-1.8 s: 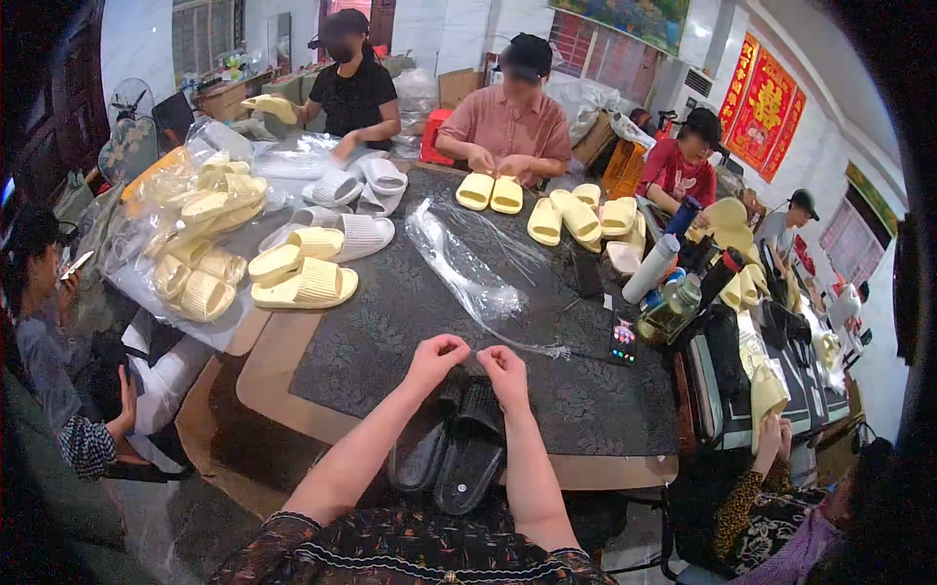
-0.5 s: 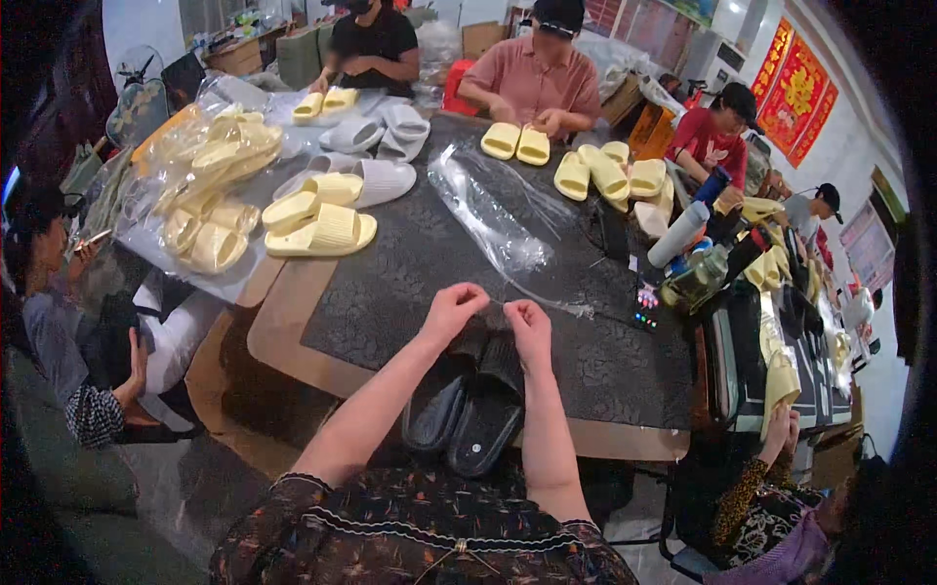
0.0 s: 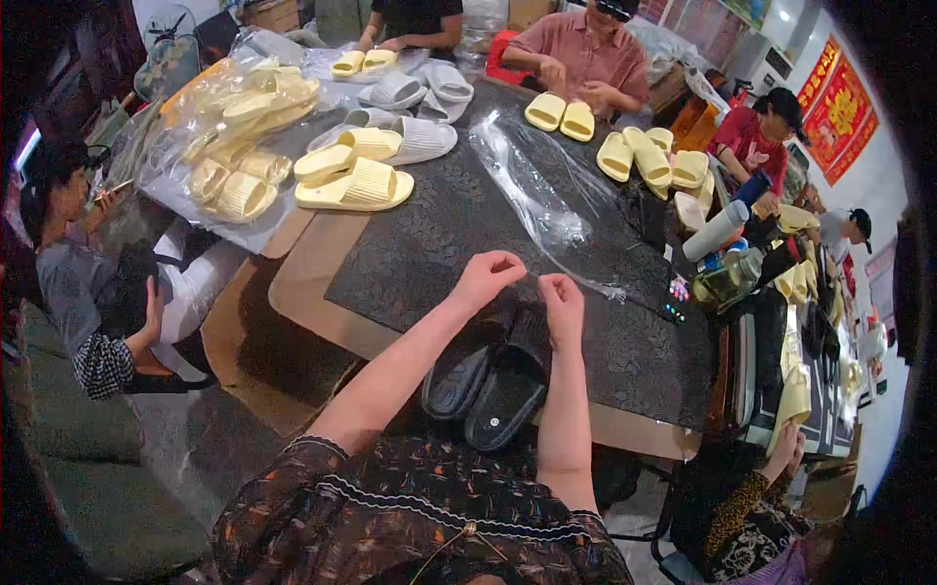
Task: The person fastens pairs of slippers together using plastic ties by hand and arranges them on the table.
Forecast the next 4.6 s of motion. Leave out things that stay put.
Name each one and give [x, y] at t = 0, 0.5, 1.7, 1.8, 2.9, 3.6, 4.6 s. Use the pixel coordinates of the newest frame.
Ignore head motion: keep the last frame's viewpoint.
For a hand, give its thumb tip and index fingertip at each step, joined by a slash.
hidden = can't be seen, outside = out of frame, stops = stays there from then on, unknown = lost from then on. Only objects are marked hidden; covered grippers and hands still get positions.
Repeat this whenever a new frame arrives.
black slipper: [466, 363] [466, 363] [466, 363] [466, 363] [529, 378] [639, 391] [647, 389]
black slipper with size sticker: [511, 385] [511, 385] [511, 385] [511, 385] [594, 376] [681, 392] [682, 416]
yellow slipper with size sticker: [356, 187] [356, 187] [356, 187] [356, 187] [396, 249] [502, 329] [501, 330]
yellow slipper: [346, 154] [346, 154] [346, 154] [346, 154] [346, 154] [414, 241] [422, 260]
thin clear plastic tie: [533, 275] [531, 280] [496, 272] [494, 275] hidden hidden hidden
left hand: [523, 273]/[523, 272] [524, 275]/[524, 274] [484, 255]/[488, 258] [479, 257]/[484, 260] [398, 248]/[393, 217] [440, 273]/[435, 237] [410, 264]/[404, 229]
right hand: [539, 279]/[538, 282] [535, 280]/[535, 282] [530, 316]/[534, 312] [519, 333]/[521, 329] [552, 374]/[569, 381] [662, 377]/[693, 379] [526, 333]/[545, 306]

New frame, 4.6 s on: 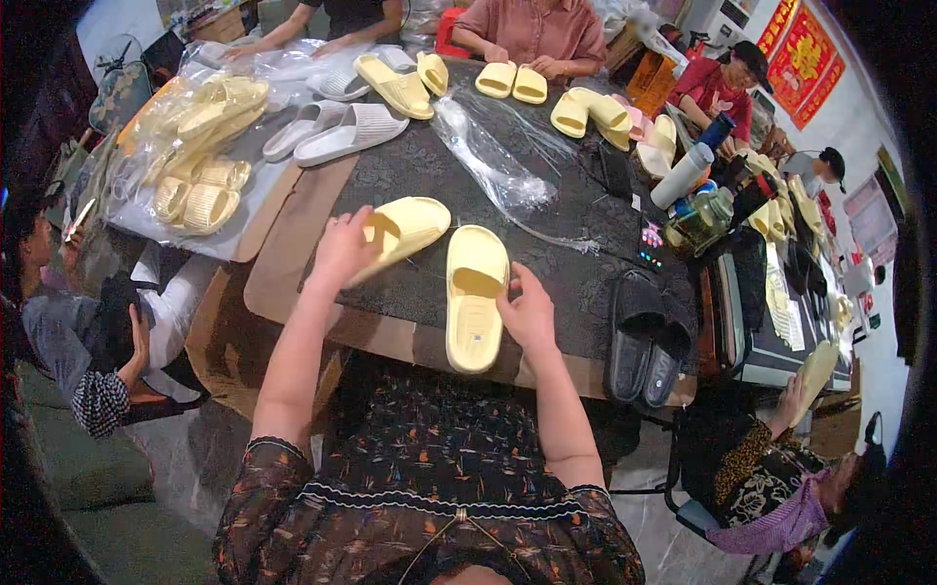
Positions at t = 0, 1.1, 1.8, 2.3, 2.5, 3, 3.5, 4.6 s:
yellow slipper with size sticker: [476, 297] [488, 327] stops
yellow slipper: [388, 238] [433, 320] stops
left hand: [377, 244]/[367, 211] [484, 224]/[478, 218] [484, 231]/[481, 228] [489, 234]/[487, 232] [483, 225]/[482, 222] [490, 234]/[489, 232] stops
right hand: [502, 296]/[517, 267] [476, 249]/[479, 246] [495, 242]/[497, 239] [494, 240]/[495, 240] [500, 238]/[501, 238] stops

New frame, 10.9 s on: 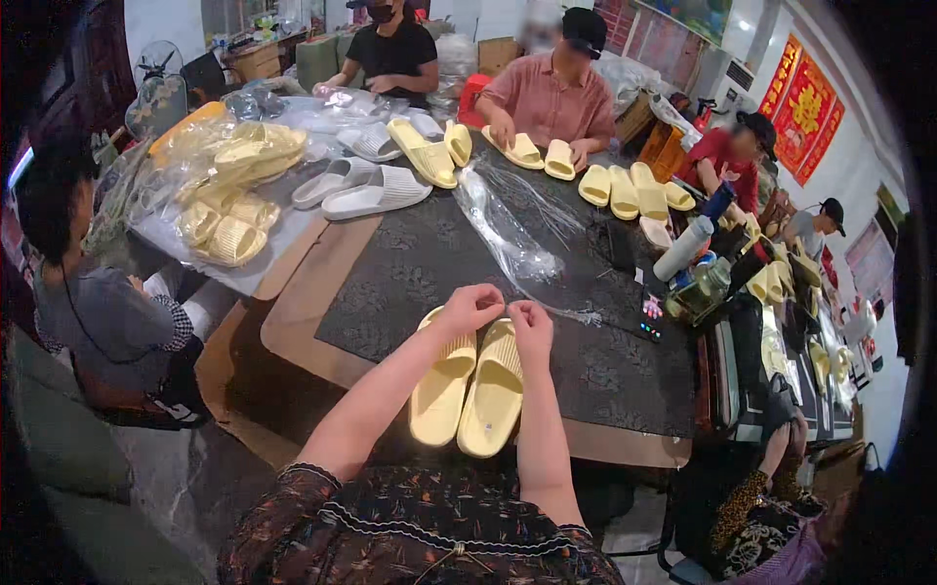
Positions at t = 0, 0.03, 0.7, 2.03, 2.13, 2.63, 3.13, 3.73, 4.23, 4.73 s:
left hand: [502, 307]/[499, 302] [502, 306]/[499, 302] [501, 304]/[497, 301] [223, 413]/[255, 506] [225, 402]/[255, 497] [214, 373]/[255, 458] [195, 356]/[244, 420] [223, 319]/[273, 359] [418, 212]/[409, 202] [408, 217]/[398, 213]
right hand: [514, 306]/[515, 307] [516, 306]/[517, 306] [522, 305]/[522, 306] [518, 304]/[518, 305] [519, 305]/[520, 307] [519, 304]/[519, 305] [520, 305]/[520, 306] [519, 304]/[522, 303] [493, 377]/[501, 373] [456, 385]/[484, 382]

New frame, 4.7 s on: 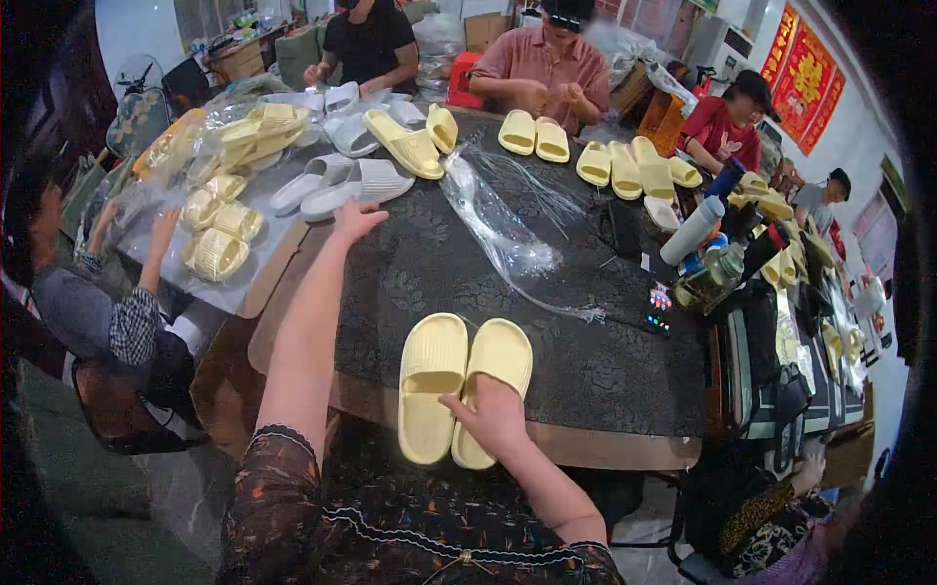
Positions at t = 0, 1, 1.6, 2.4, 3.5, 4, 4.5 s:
yellow slipper with size sticker: [493, 388] [633, 410] [667, 408] stops
yellow slipper: [432, 386] [581, 412] [630, 401] stops
grey slipper with size sticker: [359, 189] [456, 384] [504, 408] stops
grey slipper: [309, 183] [309, 183] [408, 297] [429, 387] [436, 396] stops
left hand: [382, 216]/[372, 211] [487, 438]/[487, 403] [406, 311]/[403, 268] [417, 355]/[399, 315] [497, 310]/[495, 306] stops
right hand: [444, 400]/[474, 392] [613, 410]/[624, 413] [540, 415]/[565, 376] [512, 373]/[531, 349] [506, 315]/[506, 315] stops

